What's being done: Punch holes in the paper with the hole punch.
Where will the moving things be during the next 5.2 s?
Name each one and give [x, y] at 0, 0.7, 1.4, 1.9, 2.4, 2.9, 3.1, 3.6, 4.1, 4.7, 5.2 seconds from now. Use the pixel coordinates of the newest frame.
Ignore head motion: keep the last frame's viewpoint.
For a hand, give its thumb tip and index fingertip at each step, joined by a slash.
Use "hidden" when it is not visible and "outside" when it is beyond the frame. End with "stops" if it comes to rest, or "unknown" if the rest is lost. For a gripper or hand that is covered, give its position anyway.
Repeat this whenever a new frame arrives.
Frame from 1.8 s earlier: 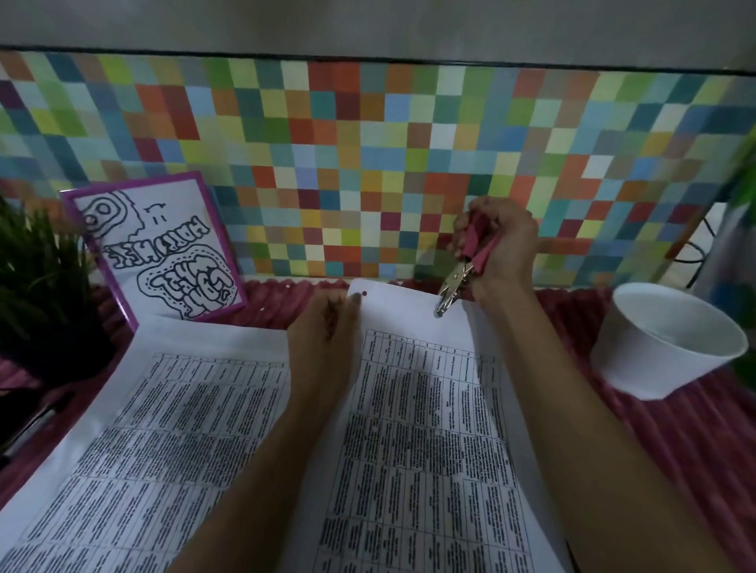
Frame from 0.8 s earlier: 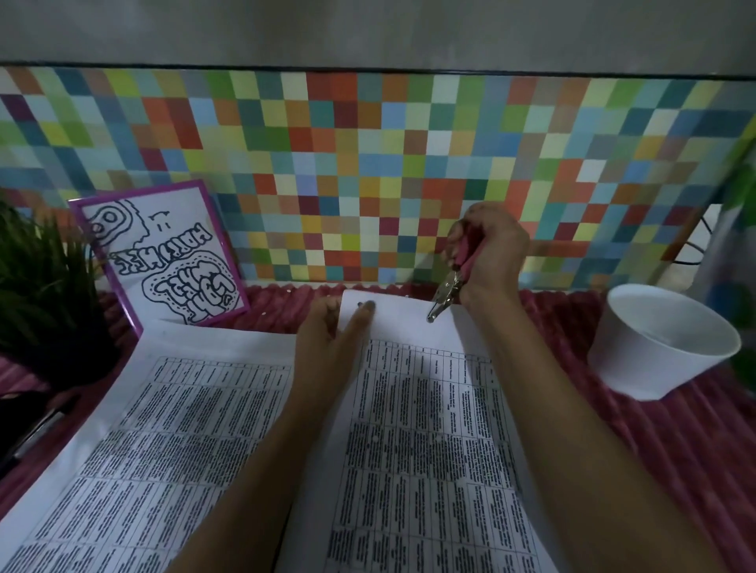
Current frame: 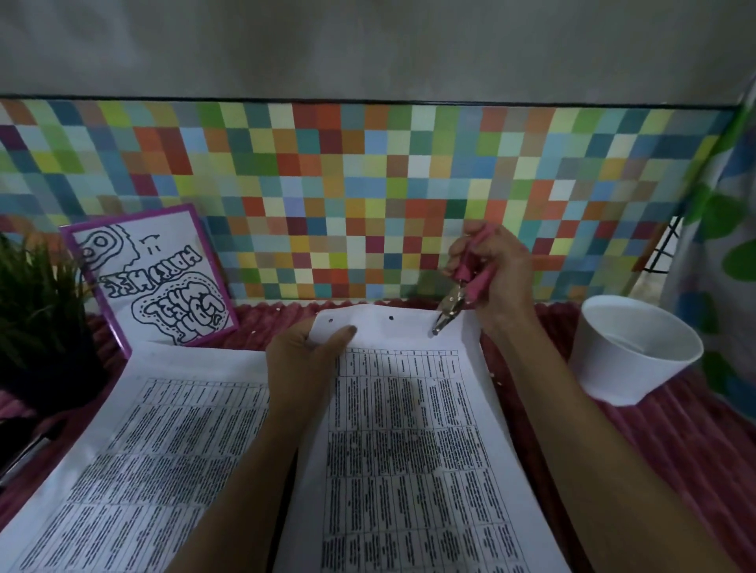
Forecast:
pink-handled hole punch: [462, 287] [492, 288] [494, 287] [491, 290] [492, 289] [496, 285] [486, 281] [493, 285] [494, 283] [535, 328] [562, 235]
printed paper sheet: [402, 449] [402, 462] [408, 465] [415, 458] [410, 453] [413, 452] [412, 452] [416, 451] [410, 450] [406, 422] [411, 290]
left hand: [350, 326]/[344, 351] [359, 333]/[357, 332] [362, 337]/[360, 340] [455, 312]/[459, 313] [457, 310]/[461, 318] [461, 309]/[463, 312] [458, 308]/[460, 311] [455, 311]/[460, 308] [461, 310]/[465, 306] [430, 269]/[432, 265] [339, 302]/[325, 287]
right hand: [469, 252]/[462, 234] [506, 241]/[496, 238] [507, 241]/[504, 241] [505, 239]/[501, 244] [502, 239]/[501, 238] [507, 251]/[494, 231] [497, 255]/[481, 226] [504, 252]/[495, 230] [501, 245]/[494, 227] [453, 310]/[444, 299] [516, 167]/[534, 177]

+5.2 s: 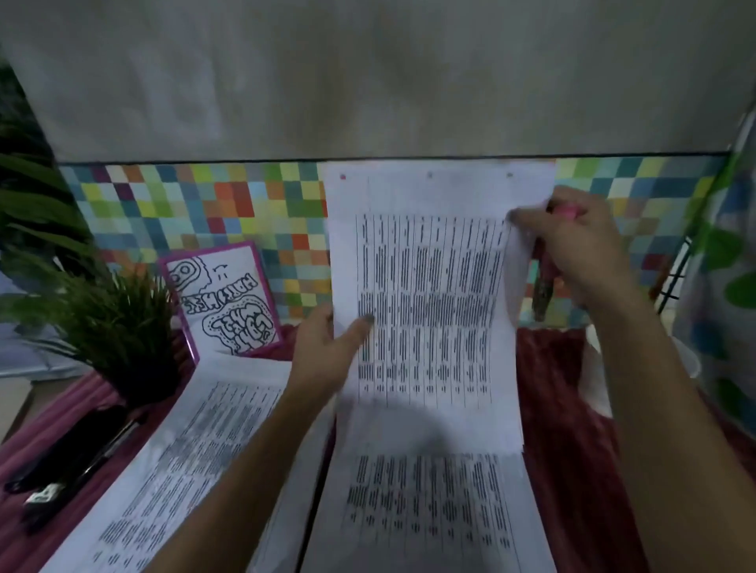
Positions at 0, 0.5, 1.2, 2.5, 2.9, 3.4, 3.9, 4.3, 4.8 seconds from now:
pink-handled hole punch: [548, 266] [546, 276] [361, 362] [358, 328] [426, 347] [431, 339] [433, 336] [462, 349] [421, 331]
printed paper sheet: [428, 310] [415, 300] [185, 434] [226, 446] stops
printed paper sheet: [428, 496] [428, 496] [428, 496] [428, 496] [425, 430] [419, 423] [412, 427] [416, 432] [423, 439]
left hand: [369, 319]/[358, 307] [352, 325]/[338, 308] [115, 463]/[108, 446] [209, 453]/[176, 437] [381, 363]/[357, 356] [366, 355]/[364, 362] [356, 355]/[364, 360] [387, 355]/[376, 346] [381, 353]/[385, 359]
right hand: [510, 213]/[521, 222] [512, 206]/[517, 212] [324, 345]/[325, 339] [356, 336]/[356, 327] [422, 357]/[428, 363] [429, 349]/[433, 358] [431, 349]/[430, 356] [422, 349]/[426, 346] [407, 343]/[404, 355]

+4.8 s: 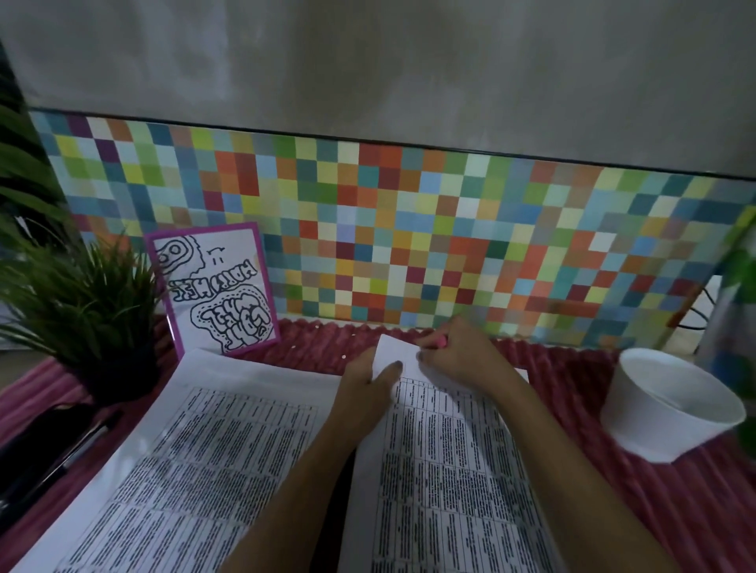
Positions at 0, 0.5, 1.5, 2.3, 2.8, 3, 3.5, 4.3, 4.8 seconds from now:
pink-handled hole punch: [441, 343] [465, 332] [439, 307] [442, 312] [446, 325] [445, 324] [493, 329] stops
printed paper sheet: [446, 473] [451, 468] [439, 477] [438, 480] [446, 490] [443, 494] [450, 487] stops
left hand: [394, 364]/[397, 370] [400, 365]/[401, 384] [407, 364]/[409, 372] [404, 356]/[402, 383] [402, 355]/[400, 387] [407, 357]/[406, 387] [398, 350]/[392, 381] [399, 349]/[388, 383] [403, 336]/[399, 316]
right hand: [423, 355]/[420, 368] [431, 318]/[422, 302] [455, 262]/[449, 263] [457, 266]/[452, 265] [463, 294]/[455, 278] [463, 289]/[454, 280] [507, 289]/[501, 285] [513, 287]/[505, 285] [505, 285]/[501, 286]

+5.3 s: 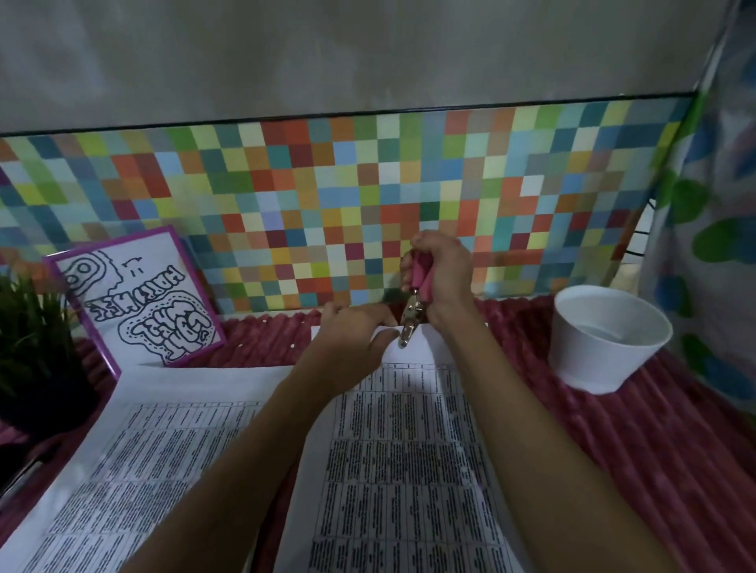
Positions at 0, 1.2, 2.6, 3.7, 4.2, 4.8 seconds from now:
pink-handled hole punch: [417, 297] [487, 293] [523, 287] [580, 230] [574, 260] [311, 263]
printed paper sheet: [396, 461] [407, 460] [407, 457] [391, 294] [371, 292] [70, 390]
left hand: [396, 324]/[393, 333] [444, 321]/[441, 323] [446, 317]/[442, 321] [304, 248]/[298, 215] [272, 292]/[273, 278] outside
right hand: [416, 248]/[412, 251] [491, 244]/[482, 244] [474, 267]/[459, 237] [519, 157]/[512, 157] [517, 173]/[539, 195] [290, 181]/[293, 182]

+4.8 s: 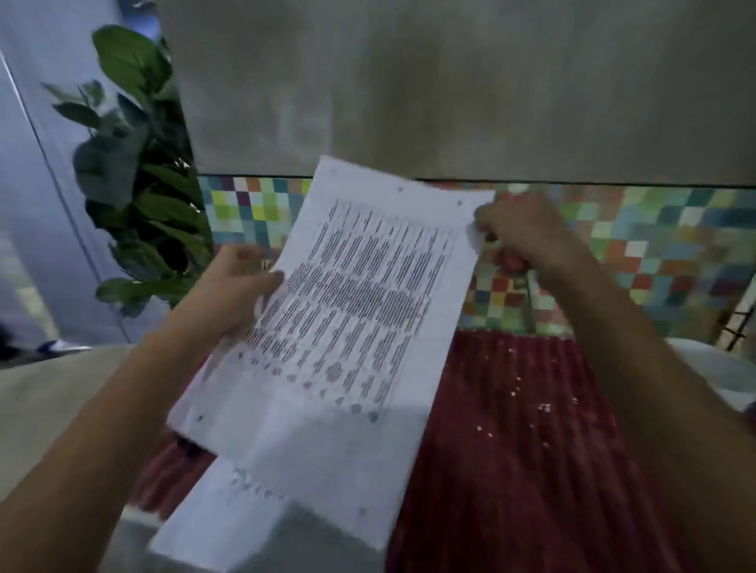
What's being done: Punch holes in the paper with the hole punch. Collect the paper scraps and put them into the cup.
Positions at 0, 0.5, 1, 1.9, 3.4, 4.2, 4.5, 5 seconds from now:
pink-handled hole punch: [520, 269] [446, 402] [454, 449] [462, 477] stops
printed paper sheet: [343, 325] [325, 435] [317, 421] stops
left hand: [285, 269]/[273, 256] [253, 413]/[265, 411] [249, 443]/[251, 453] [501, 426]/[495, 417] [579, 324]/[572, 344] [616, 341]/[610, 340] [479, 423]/[476, 422] [485, 408]/[484, 411]
right hand: [476, 225]/[479, 226] [408, 360]/[417, 367] [412, 414]/[428, 406] [544, 448]/[547, 440] [673, 355]/[667, 362] [707, 346]/[687, 328] [556, 398]/[550, 405] [541, 408]/[542, 413]

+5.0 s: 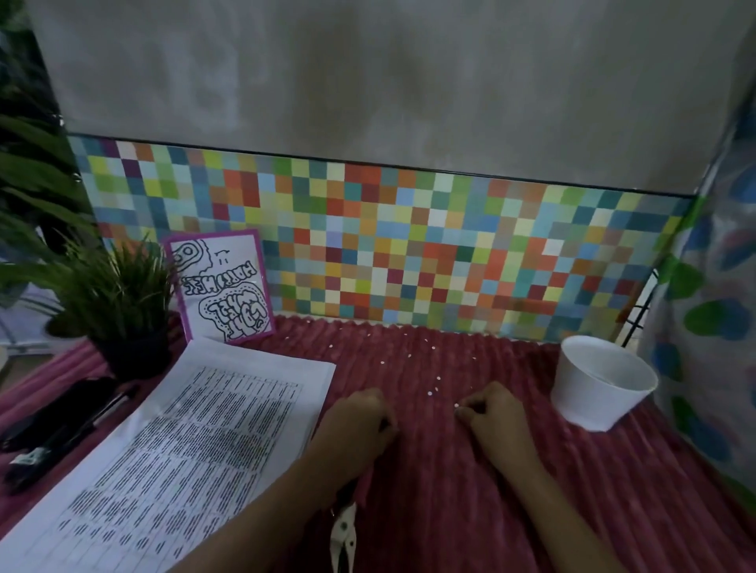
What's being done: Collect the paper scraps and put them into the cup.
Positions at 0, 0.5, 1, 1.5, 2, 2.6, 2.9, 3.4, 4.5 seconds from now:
small white paper scraps: [457, 406] [464, 404] [476, 394] [615, 351] hidden hidden hidden hidden hidden
left hand: [397, 414]/[397, 416] [419, 383]/[415, 397] [429, 377]/[425, 383] [603, 339]/[593, 349] [600, 351]/[583, 363] [398, 429]/[399, 417] [385, 405]/[385, 412] [422, 363]/[422, 381] [413, 349]/[416, 367]
right hand: [456, 409]/[457, 414] [457, 408]/[454, 407] [480, 394]/[472, 405] [616, 353]/[619, 364] [644, 363]/[622, 341] [424, 401]/[426, 394] [435, 388]/[430, 389] [438, 386]/[441, 400] [495, 375]/[490, 385]

